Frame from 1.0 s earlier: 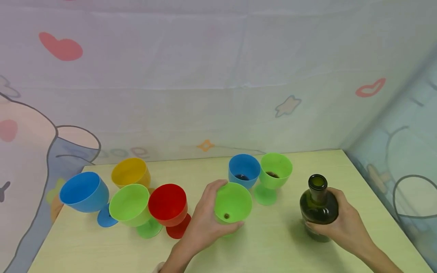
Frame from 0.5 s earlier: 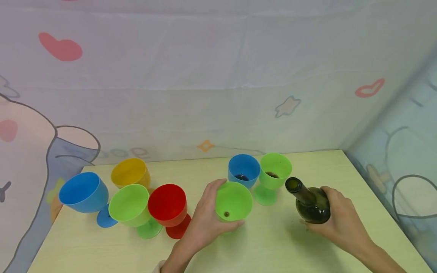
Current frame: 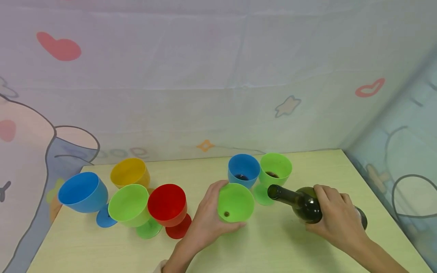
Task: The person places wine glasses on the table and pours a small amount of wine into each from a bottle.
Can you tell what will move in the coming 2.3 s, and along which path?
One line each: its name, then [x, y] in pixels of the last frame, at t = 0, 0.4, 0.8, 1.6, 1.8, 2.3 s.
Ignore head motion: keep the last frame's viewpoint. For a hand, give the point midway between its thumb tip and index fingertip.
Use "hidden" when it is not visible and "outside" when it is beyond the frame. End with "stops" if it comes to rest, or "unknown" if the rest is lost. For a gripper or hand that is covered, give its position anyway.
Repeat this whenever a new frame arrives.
dark green wine bottle: [320, 207] [324, 204] [323, 203] [322, 198] stops
right hand: [302, 202] [300, 200] [299, 199] [295, 197] stops

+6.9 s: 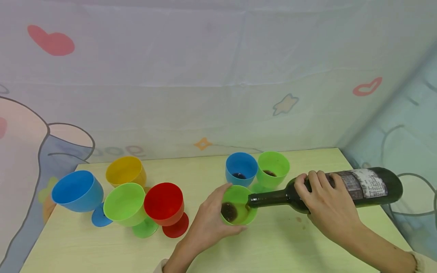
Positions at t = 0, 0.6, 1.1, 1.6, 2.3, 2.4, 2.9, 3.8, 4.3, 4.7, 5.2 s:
green plastic goblet: [237, 206] [237, 207] [238, 208] [239, 208] [237, 210] [236, 210] [228, 207] [214, 195] [212, 187] [210, 181] [209, 177]
dark green wine bottle: [329, 191] [329, 192] [328, 196] [325, 202] [318, 210] [315, 210] [318, 202] [319, 197] [328, 198] [330, 198] [333, 199]
left hand: [236, 201] [237, 201] [237, 201] [238, 201] [237, 199] [236, 199] [228, 197] [213, 184] [211, 176] [208, 170] [206, 166]
right hand: [298, 189] [297, 190] [298, 194] [298, 200] [296, 205] [296, 205] [306, 195] [312, 185] [320, 187] [324, 188] [326, 188]

